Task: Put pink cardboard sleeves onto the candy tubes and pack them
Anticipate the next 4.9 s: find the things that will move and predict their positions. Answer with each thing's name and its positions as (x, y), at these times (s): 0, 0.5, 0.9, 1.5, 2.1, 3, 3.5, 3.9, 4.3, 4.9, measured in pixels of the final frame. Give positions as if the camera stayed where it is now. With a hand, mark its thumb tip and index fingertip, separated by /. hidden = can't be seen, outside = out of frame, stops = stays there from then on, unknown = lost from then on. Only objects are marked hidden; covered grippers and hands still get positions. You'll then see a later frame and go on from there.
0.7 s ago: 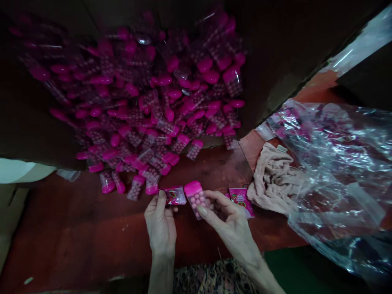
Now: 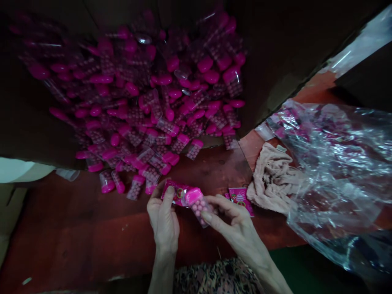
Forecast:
clear candy tube with pink cap: (198, 206) (203, 208) (209, 208) (212, 209) (207, 212) (203, 214) (204, 212) (202, 213) (200, 214) (195, 211)
pink printed sleeve: (175, 194) (191, 176) (196, 178) (199, 184) (196, 183) (189, 185) (190, 184) (186, 185) (185, 189) (181, 185)
left hand: (172, 185)/(168, 185) (193, 174)/(198, 179) (201, 183)/(210, 186) (209, 192)/(215, 193) (202, 196)/(209, 192) (196, 197)/(203, 193) (195, 197)/(201, 190) (194, 201)/(198, 194) (193, 200)/(198, 195) (191, 196)/(196, 192)
right hand: (204, 212)/(200, 204) (210, 214)/(207, 201) (216, 214)/(212, 201) (218, 216)/(215, 206) (211, 217)/(210, 205) (207, 217)/(205, 209) (210, 213)/(208, 204) (205, 218)/(204, 206) (203, 220)/(200, 211) (198, 213)/(192, 219)

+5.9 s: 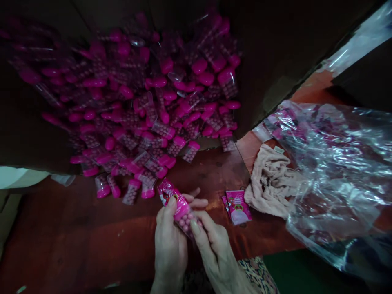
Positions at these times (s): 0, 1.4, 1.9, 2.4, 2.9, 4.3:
pink printed sleeve: (171, 197) (174, 194) (170, 191) (179, 192) (167, 194) (174, 190)
left hand: (174, 197)/(190, 200) (173, 205)/(196, 206) (166, 204)/(184, 195) (178, 205)/(195, 205) (174, 205)/(186, 212) (172, 189)/(184, 192)
right hand: (196, 223)/(184, 220) (194, 233)/(187, 218) (193, 222)/(181, 218) (194, 238)/(185, 222) (186, 226)/(178, 225) (185, 224)/(183, 204)

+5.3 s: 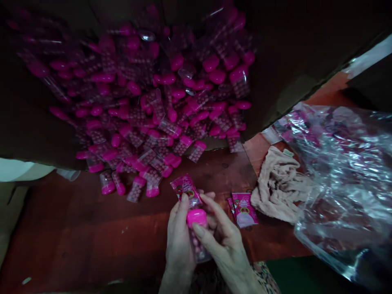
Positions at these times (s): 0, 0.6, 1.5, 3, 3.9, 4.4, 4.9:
clear candy tube with pink cap: (199, 235) (201, 232) (223, 181) (219, 188) (217, 226) (234, 192) (224, 189)
pink printed sleeve: (187, 191) (181, 194) (210, 216) (206, 215) (198, 213) (203, 214) (205, 215)
left hand: (187, 193)/(199, 194) (183, 196)/(197, 195) (212, 218)/(220, 217) (202, 204)/(211, 211) (197, 206)/(199, 205) (198, 207)/(203, 207) (201, 205)/(208, 211)
right hand: (199, 224)/(197, 203) (197, 224)/(197, 214) (216, 182)/(236, 165) (216, 181)/(227, 173) (212, 233)/(200, 210) (229, 183)/(236, 172) (219, 185)/(234, 171)

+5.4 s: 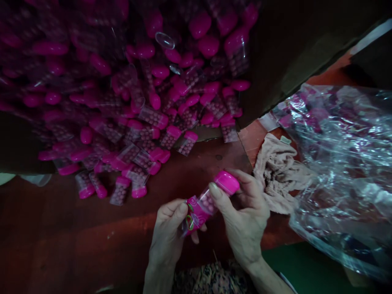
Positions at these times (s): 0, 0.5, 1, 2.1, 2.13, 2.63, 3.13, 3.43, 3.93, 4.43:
clear candy tube with pink cap: (215, 194) (213, 193) (212, 192) (237, 203) (237, 204) (242, 206) (246, 224) (241, 231) (221, 233) (221, 227)
pink printed sleeve: (194, 216) (194, 212) (194, 209) (213, 217) (213, 217) (216, 225) (213, 211) (210, 195) (200, 187) (206, 185)
left hand: (188, 202)/(198, 209) (194, 214)/(195, 201) (207, 217)/(203, 202) (227, 222)/(222, 223) (227, 222)/(222, 224) (231, 223)/(222, 222) (212, 210)/(223, 207) (211, 211)/(221, 198) (198, 186)/(209, 189) (194, 185)/(205, 188)
right hand: (211, 186)/(224, 174) (207, 186)/(219, 174) (202, 189)/(214, 176) (226, 201)/(238, 183) (225, 202)/(239, 184) (227, 201)/(239, 186) (233, 226)/(250, 231) (238, 232)/(251, 248) (221, 238)/(216, 238) (223, 231)/(223, 227)

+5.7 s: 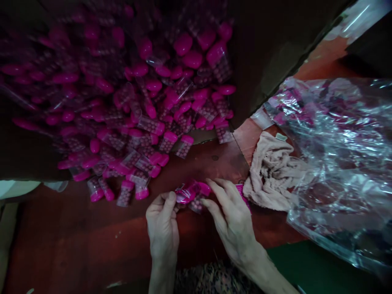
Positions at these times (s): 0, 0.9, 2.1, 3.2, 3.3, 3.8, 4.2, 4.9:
clear candy tube with pink cap: (199, 197) (198, 192) (198, 192) (198, 192) (198, 192) (198, 192) (196, 197) (192, 200)
pink printed sleeve: (185, 194) (194, 214) (176, 217) (174, 207) (173, 208) (171, 207) (165, 202) (165, 197)
left hand: (173, 192)/(173, 196) (183, 210)/(180, 202) (179, 214)/(173, 206) (153, 201)/(167, 206) (150, 202)/(172, 205) (169, 196)/(173, 191) (161, 192)/(166, 187) (157, 190)/(161, 184)
right hand: (205, 196)/(202, 181) (203, 217)/(209, 216) (181, 224)/(184, 224) (193, 209)/(186, 220) (190, 215)/(183, 220) (191, 214)/(180, 217) (194, 199)/(198, 181) (191, 203)/(195, 186)

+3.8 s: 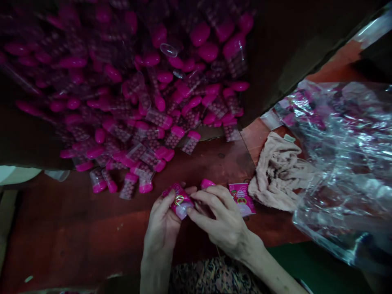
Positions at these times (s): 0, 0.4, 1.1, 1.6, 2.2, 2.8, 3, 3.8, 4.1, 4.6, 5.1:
clear candy tube with pink cap: (205, 188) (203, 193) (198, 195) (191, 214) (199, 205) (200, 204) (202, 200) (206, 200) (203, 201) stops
pink printed sleeve: (179, 201) (171, 196) (171, 191) (172, 192) (177, 185) (182, 181) (183, 179) (188, 182) (185, 180) (184, 183) (190, 182)
left hand: (176, 190)/(180, 185) (167, 186)/(173, 181) (163, 183)/(167, 178) (170, 184)/(175, 180) (185, 183)/(191, 178) (186, 181)/(194, 178) (189, 181)/(199, 180) (200, 191)/(209, 188) (195, 187)/(205, 186) (190, 183)/(203, 184) (199, 189)/(206, 197)
right hand: (200, 209)/(187, 212) (201, 194)/(204, 177) (197, 199)/(201, 182) (188, 219)/(190, 206) (202, 207)/(196, 195) (202, 206)/(198, 194) (205, 202)/(203, 194) (210, 204)/(207, 196) (204, 205)/(202, 197) (205, 205)/(199, 194) (203, 205)/(203, 197)

